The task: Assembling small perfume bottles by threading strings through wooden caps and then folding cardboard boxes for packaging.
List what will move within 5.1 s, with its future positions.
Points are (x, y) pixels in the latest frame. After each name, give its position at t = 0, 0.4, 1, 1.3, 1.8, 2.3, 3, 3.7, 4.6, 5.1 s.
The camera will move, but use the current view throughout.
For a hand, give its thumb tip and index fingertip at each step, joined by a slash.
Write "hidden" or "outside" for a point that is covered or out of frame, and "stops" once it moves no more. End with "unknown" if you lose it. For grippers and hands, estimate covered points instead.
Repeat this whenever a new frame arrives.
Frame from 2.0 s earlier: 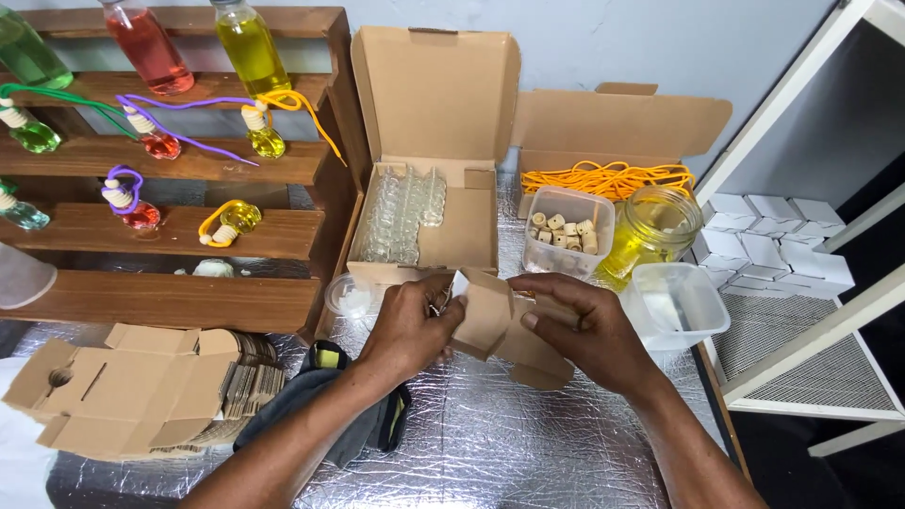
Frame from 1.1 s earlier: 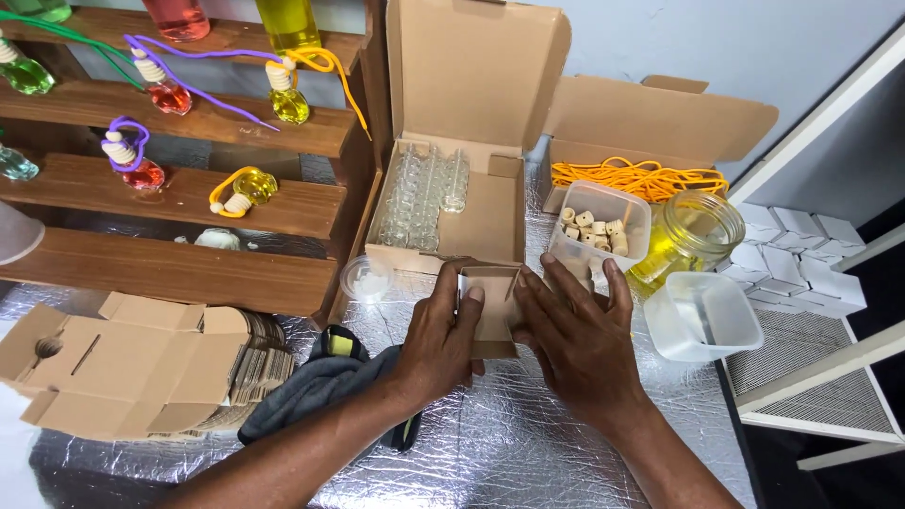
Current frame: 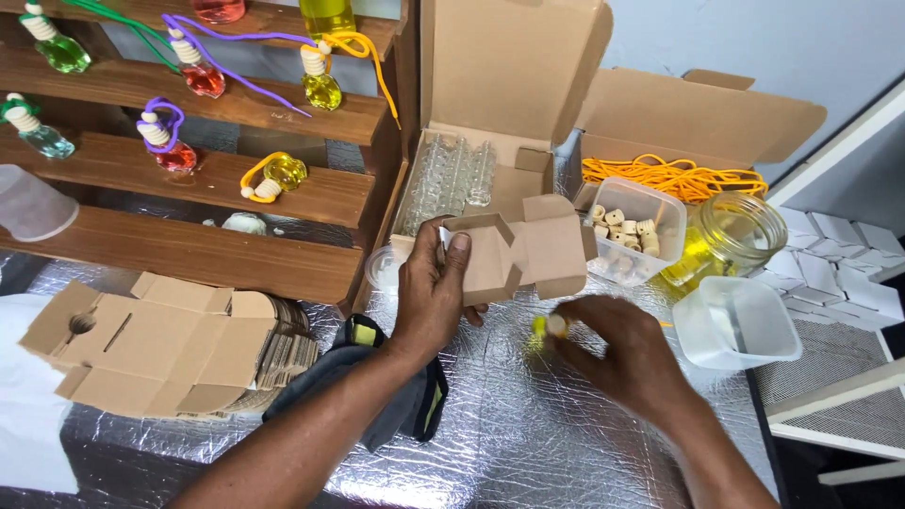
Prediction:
small folding cardboard box, white outside and brown inside: (512, 254) (540, 312) (556, 326) (555, 316) (542, 295) (552, 316) (550, 308) (545, 305) (552, 306) (558, 311)
small yellow perfume bottle with wooden cap and orange cord: (547, 327) (560, 333) (534, 329) (523, 319) (509, 303) (526, 332) (526, 316) (527, 318) (531, 322) (529, 313)
left hand: (461, 235)/(465, 224) (517, 279)/(525, 280) (537, 298)/(550, 295) (518, 286)/(527, 278) (502, 274)/(507, 268) (522, 288)/(531, 290) (518, 284)/(519, 274) (521, 286)/(519, 270) (536, 295)/(531, 284) (544, 309)/(540, 292)
right hand: (554, 342)/(551, 318) (568, 343)/(563, 307) (551, 330)/(553, 319) (607, 310)/(604, 308) (563, 354)/(583, 368) (541, 339)/(535, 316) (567, 333)/(566, 319) (552, 331)/(546, 319) (528, 350)/(533, 319) (528, 344)/(538, 317)

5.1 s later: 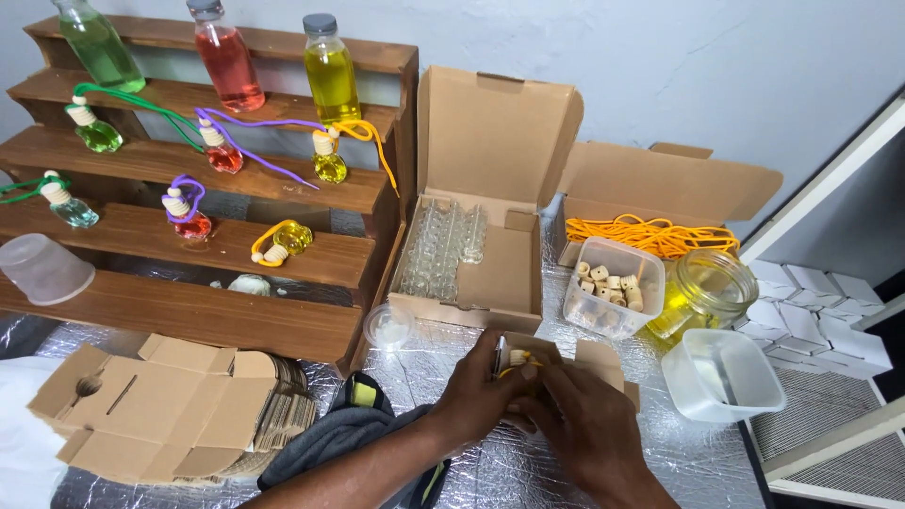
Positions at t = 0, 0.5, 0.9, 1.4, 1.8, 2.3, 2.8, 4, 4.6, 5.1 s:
small folding cardboard box, white outside and brown inside: (549, 365) (539, 356) (534, 367) (526, 343) (529, 341) (534, 347) (532, 350) (525, 361) (532, 366) (525, 378)
small yellow perfume bottle with wooden cap and orange cord: (520, 368) (507, 355) (511, 364) (497, 345) (495, 342) (498, 349) (501, 351) (510, 365) (508, 365) (511, 374)
left hand: (535, 363)/(530, 346) (519, 343)/(509, 323) (527, 353)/(519, 334) (506, 331)/(496, 312) (505, 333)/(493, 313) (510, 340)/(499, 318) (504, 339)/(494, 319) (519, 350)/(512, 329) (521, 353)/(512, 333) (520, 361)/(518, 334)
right hand: (522, 399)/(530, 371) (542, 418)/(557, 335) (537, 410)/(544, 350) (569, 371)/(576, 362) (529, 400)/(551, 390) (545, 384)/(547, 379) (571, 378)/(547, 361) (536, 387)/(557, 318) (541, 418)/(567, 321) (518, 446)/(539, 327)

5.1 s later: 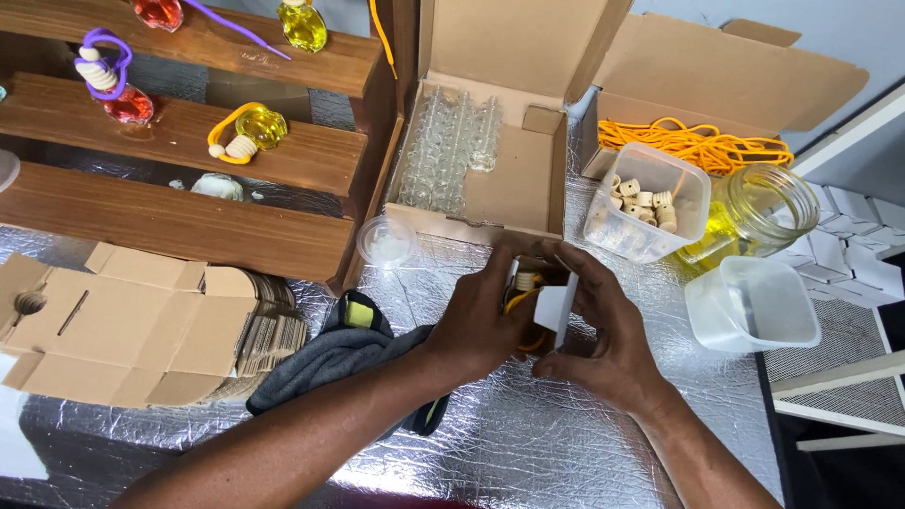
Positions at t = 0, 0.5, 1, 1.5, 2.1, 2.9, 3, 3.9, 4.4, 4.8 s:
small folding cardboard box, white outside and brown inside: (542, 304) (545, 307) (554, 311) (555, 311) (559, 311) (553, 310) (553, 310) (555, 293) stops
small yellow perfume bottle with wooden cap and orange cord: (525, 298) (527, 299) (526, 301) (525, 303) (524, 300) (523, 304) (522, 303) (536, 300) stops
left hand: (537, 285)/(535, 254) (534, 323)/(546, 256) (543, 291)/(534, 260) (537, 292)/(530, 259) (538, 290)/(526, 265) (533, 293)/(531, 258) (533, 292)/(530, 259) (562, 335)/(551, 255) (552, 330)/(556, 260) (541, 328)/(550, 258)
right hand: (530, 377)/(562, 247) (522, 373)/(562, 251) (558, 386)/(571, 264) (569, 379)/(573, 267) (577, 374)/(571, 271) (545, 372)/(570, 263) (544, 364)/(570, 262) (558, 339)/(583, 242) stops

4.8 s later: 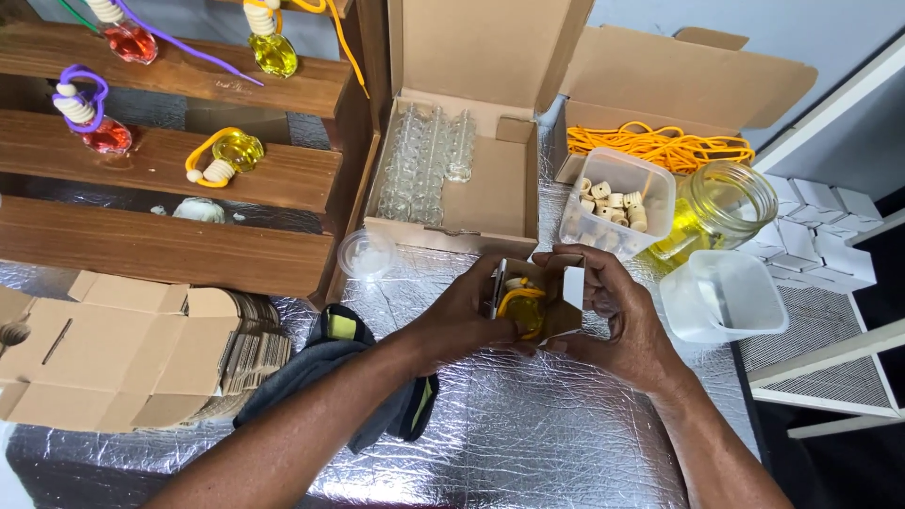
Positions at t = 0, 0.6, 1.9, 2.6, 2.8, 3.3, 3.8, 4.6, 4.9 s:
small folding cardboard box, white outside and brown inside: (539, 297) (534, 299) (541, 289) (531, 292) (528, 296) (516, 301) (510, 301) (520, 297) (524, 299)
small yellow perfume bottle with wooden cap and orange cord: (522, 307) (517, 304) (513, 290) (510, 293) (507, 293) (503, 294) (500, 297) (512, 299) (515, 310)
left hand: (521, 331)/(528, 263) (519, 326)/(521, 264) (517, 310)/(506, 260) (516, 310)/(500, 258) (522, 312)/(502, 262) (530, 311)/(502, 268) (519, 302)/(513, 263) (516, 291)/(527, 255) (518, 284)/(529, 255)
right hand: (544, 343)/(557, 242) (541, 339)/(552, 244) (576, 322)/(574, 234) (559, 335)/(558, 239) (554, 342)/(558, 240) (529, 354)/(542, 248) (522, 352)/(535, 252) (530, 344)/(539, 255) (536, 350)/(541, 256)

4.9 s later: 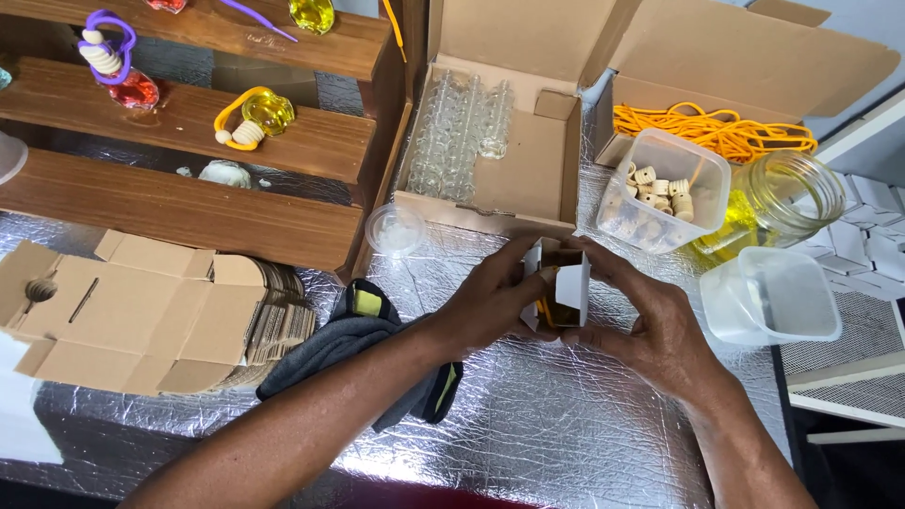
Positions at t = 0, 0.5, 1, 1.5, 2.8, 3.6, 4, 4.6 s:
small folding cardboard box, white outside and brown inside: (557, 286) (572, 279) (578, 277) (587, 286) (567, 280) (571, 290) (571, 298) (569, 311)
small yellow perfume bottle with wooden cap and orange cord: (547, 297) (565, 283) (566, 268) (569, 264) (555, 258) hidden hidden hidden
left hand: (554, 270)/(565, 239) (563, 284)/(573, 235) (575, 298)/(575, 227) (568, 288)/(585, 250) (521, 233)/(572, 256) (551, 261)/(586, 263) (562, 281)/(593, 271) (567, 307)/(599, 260)
right hand: (566, 339)/(579, 241) (584, 314)/(600, 233) (576, 311)/(609, 241) (591, 299)/(614, 259) (585, 308)/(609, 280) (591, 299)/(591, 249) (585, 299)/(603, 246) (581, 307)/(605, 265)

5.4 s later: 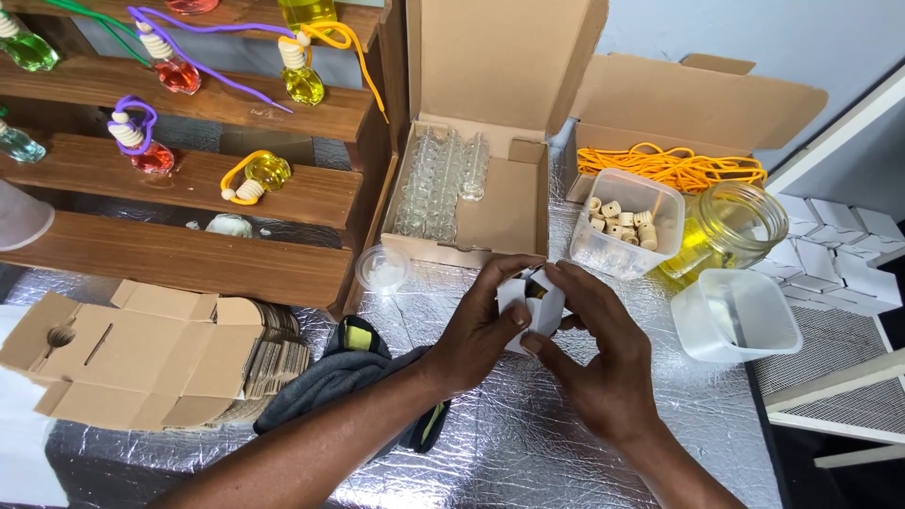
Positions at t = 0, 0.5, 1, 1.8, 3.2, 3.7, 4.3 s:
left hand: (522, 305)/(539, 265) (511, 278)/(527, 264) (523, 288)/(523, 261) (520, 284)/(532, 248) (520, 288)/(538, 254) (546, 317)/(546, 264) (525, 291)/(542, 270)
right hand: (528, 339)/(549, 272) (522, 345)/(537, 276) (525, 339)/(556, 269) (534, 331)/(547, 273) (525, 337)/(556, 275) (533, 332)/(566, 252) (538, 315)/(541, 266)

